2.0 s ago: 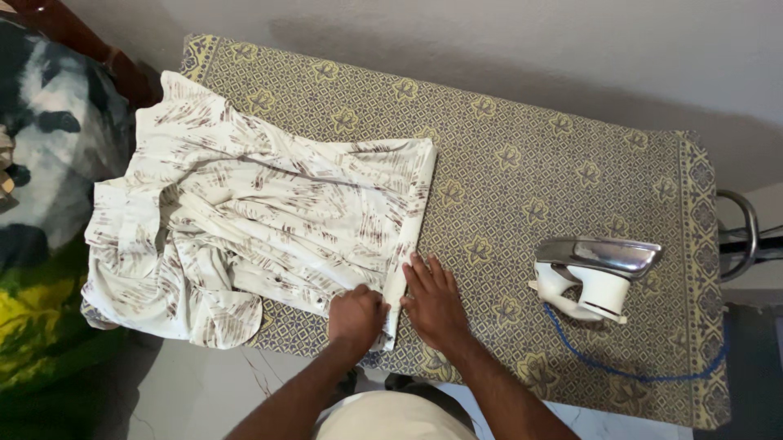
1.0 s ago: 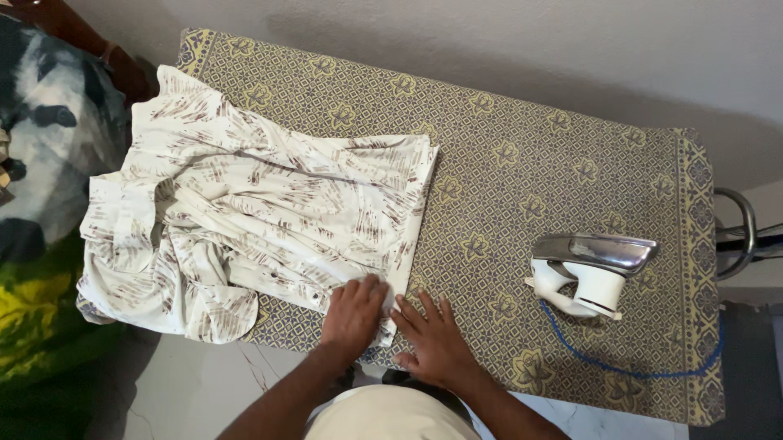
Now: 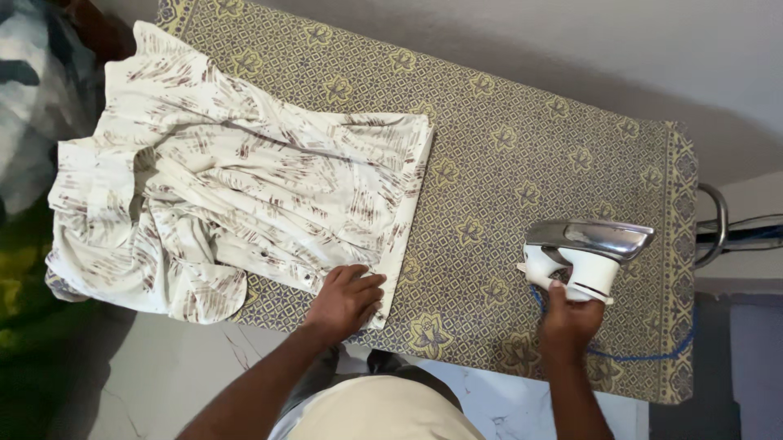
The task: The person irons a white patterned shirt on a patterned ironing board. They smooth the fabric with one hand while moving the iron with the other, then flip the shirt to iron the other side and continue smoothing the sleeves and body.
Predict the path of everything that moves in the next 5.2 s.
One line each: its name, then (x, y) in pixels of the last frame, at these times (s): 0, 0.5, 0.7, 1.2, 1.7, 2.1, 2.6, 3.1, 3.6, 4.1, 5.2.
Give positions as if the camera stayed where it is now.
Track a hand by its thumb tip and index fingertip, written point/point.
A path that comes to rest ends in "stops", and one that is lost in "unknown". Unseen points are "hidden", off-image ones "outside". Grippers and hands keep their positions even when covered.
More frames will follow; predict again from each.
white patterned shirt: (239, 189) (239, 189) (239, 189) (239, 189) (239, 189) (239, 189) (239, 189) (239, 189) (226, 176) (234, 179) (238, 188)
white and chrome clothes iron: (582, 255) (472, 292) (432, 303) (411, 297) (408, 291) (403, 287) (411, 281) (419, 269) (428, 257) (433, 251) (434, 242)
left hand: (376, 304)/(380, 294) (379, 300)/(380, 268) (376, 300)/(379, 270) (364, 293)/(371, 274) (341, 301)/(361, 286) (375, 229)/(395, 216) (386, 213)/(416, 210) (385, 209)/(415, 202) (392, 195)/(413, 183) (429, 165)/(421, 144) (415, 153)/(429, 142)
right hand: (557, 282)/(576, 269) (487, 280)/(488, 282) (443, 289)/(443, 295) (412, 283)/(420, 290) (405, 282)/(421, 278) (399, 289)/(415, 275) (399, 293)/(416, 279) (407, 289)/(420, 279) (420, 260)/(436, 260) stops

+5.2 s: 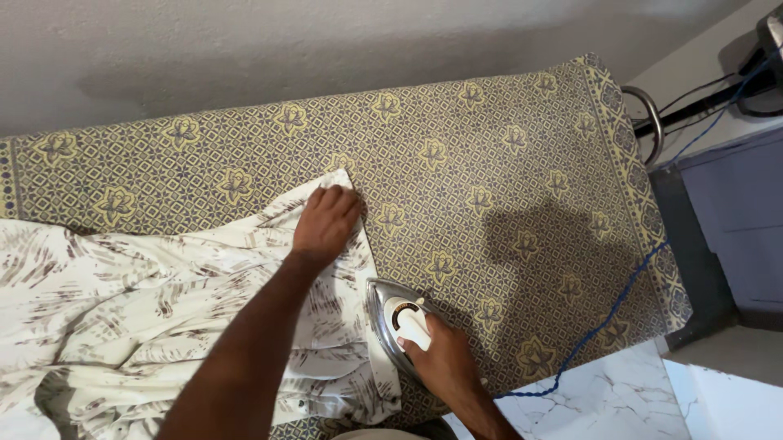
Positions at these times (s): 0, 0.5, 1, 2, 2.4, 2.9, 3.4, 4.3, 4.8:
white patterned shirt: (177, 320) (171, 334) (171, 334) (171, 334) (169, 339) (170, 340) (166, 342) (160, 346) (159, 343)
white and chrome clothes iron: (410, 332) (412, 292) (384, 245) (375, 237) (375, 242) (379, 234) (385, 246) (405, 318) (417, 352)
left hand: (347, 219)/(357, 201) (348, 235)/(345, 194) (323, 238)/(317, 195) (347, 314)/(350, 293) (362, 304)/(344, 307) (362, 303)/(353, 310) (359, 304)/(349, 310) (349, 309)/(343, 310) (338, 306)/(339, 304)
right hand: (401, 341)/(419, 329) (405, 289)/(421, 284) (375, 238)/(389, 222) (360, 224)/(370, 201) (357, 232)/(370, 212) (361, 224)/(376, 207) (369, 235)/(380, 219) (390, 315)/(399, 288) (404, 352)/(415, 327)

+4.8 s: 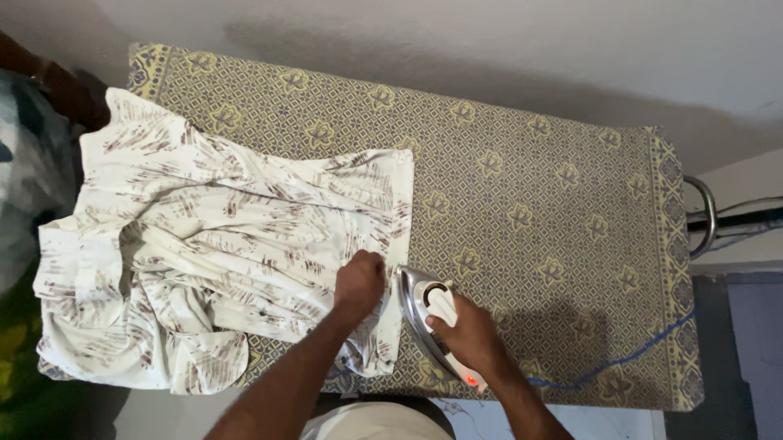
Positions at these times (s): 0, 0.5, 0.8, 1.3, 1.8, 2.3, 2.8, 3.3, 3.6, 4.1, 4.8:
white and chrome clothes iron: (439, 325) (434, 350) (442, 345) (436, 262) (431, 217) (437, 284) (444, 341) (499, 319) (597, 253) (583, 297) (581, 294)
left hand: (378, 268)/(380, 266) (362, 287)/(376, 268) (368, 294)/(378, 271) (372, 355)/(384, 321) (364, 368)/(377, 332) (361, 363)/(371, 335) (362, 371)/(354, 327) (361, 372)/(354, 323) (380, 357)/(372, 317) (378, 353)/(379, 319) (335, 361)/(337, 332)
right hand: (429, 320)/(443, 305) (426, 358)/(439, 333) (433, 346)/(446, 328) (431, 242)/(442, 244) (422, 196)/(440, 191) (433, 266)/(438, 264) (442, 367)/(449, 342) (509, 313)/(519, 310) (595, 260)/(607, 258) (562, 308)/(567, 303) (392, 268)/(404, 251)

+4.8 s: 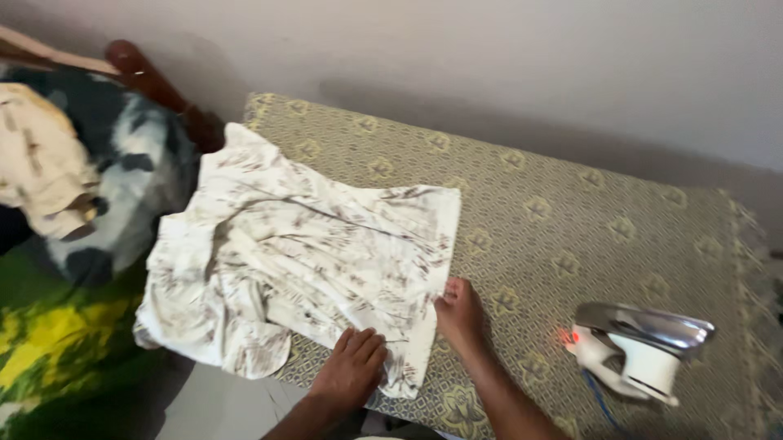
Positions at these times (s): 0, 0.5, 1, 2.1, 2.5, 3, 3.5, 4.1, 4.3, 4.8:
white patterned shirt: (294, 263) (288, 271) (214, 267) (134, 295) outside outside (151, 252) (244, 310) (267, 310) (262, 307)
left hand: (378, 377)/(383, 349) (336, 344)/(333, 325) (296, 338)/(284, 299) (2, 367)/outside outside outside outside (133, 203)/(129, 197) (153, 266)/(149, 249) (166, 274)/(164, 261)
right hand: (440, 297)/(452, 283) (425, 276)/(430, 274) (267, 386)/(263, 374) (186, 281)/(177, 245) outside (87, 306)/(112, 274) (293, 128)/(277, 121) (369, 323)/(381, 306) (314, 377)/(324, 356) (304, 351)/(304, 346)

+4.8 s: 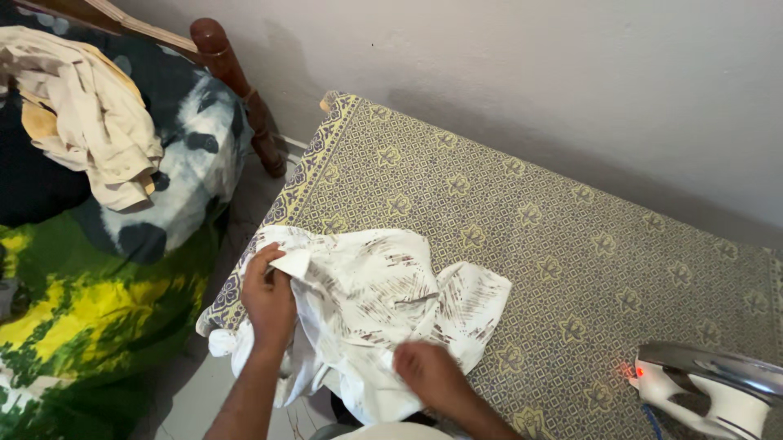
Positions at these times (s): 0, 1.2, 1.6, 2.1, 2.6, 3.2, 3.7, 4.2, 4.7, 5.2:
white patterned shirt: (361, 312) (399, 293) (386, 293) (383, 302) (381, 296) (401, 303) (381, 306) (376, 304) (373, 304) (378, 300)
left hand: (281, 267)/(282, 254) (320, 216)/(315, 201) (384, 325)/(370, 312) (388, 318)/(376, 310) (391, 320)/(389, 300) (491, 384)/(536, 336) (444, 351)/(442, 329) (457, 363)/(488, 349) (451, 387)/(458, 383) (489, 390)/(497, 383)
right hand: (399, 362)/(397, 357) (462, 332)/(476, 309) (482, 384)/(472, 346) (397, 393)/(394, 367) (558, 345)/(551, 320) (535, 390)/(536, 377) (525, 417)/(531, 390) (463, 423)/(468, 403) (515, 385)/(510, 356) (545, 324)/(541, 316)

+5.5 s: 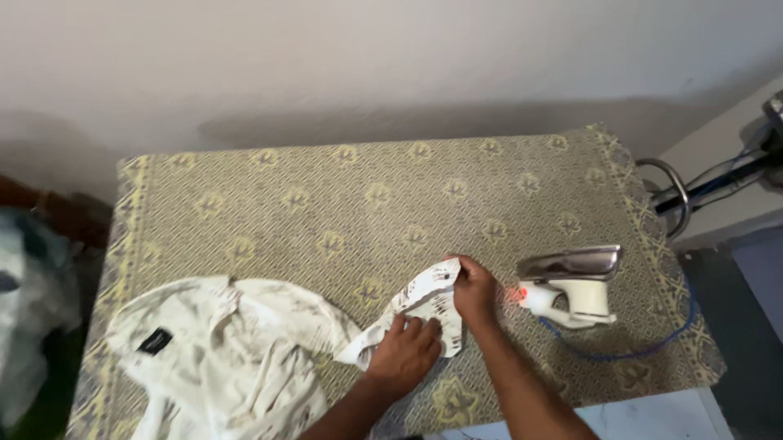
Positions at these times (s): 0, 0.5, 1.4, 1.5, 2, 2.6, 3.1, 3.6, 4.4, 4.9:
white patterned shirt: (245, 354) (265, 349) (272, 331) (266, 330) (257, 332) (252, 342) (245, 350) (261, 331) (254, 307) (251, 305)
white and chrome clothes iron: (570, 285) (570, 285) (570, 285) (570, 285) (570, 285) (562, 274) (468, 345) (466, 336) (465, 319) (464, 302)
left hand: (428, 356)/(429, 345) (437, 351)/(447, 324) (432, 251)/(435, 251) (421, 241)/(423, 237) (449, 342)/(457, 303) (419, 356)/(423, 327) (400, 372)/(412, 349) (404, 272)/(409, 264) (414, 235)/(410, 237) (411, 218)/(408, 222)
right hand: (454, 270)/(447, 260) (463, 333)/(459, 325) (448, 327)/(452, 299) (440, 336)/(448, 302) (469, 348)/(476, 324) (543, 303)/(546, 302) (473, 327)/(473, 342) (461, 313)/(465, 330) (458, 304)/(465, 311) (457, 287)/(467, 294)

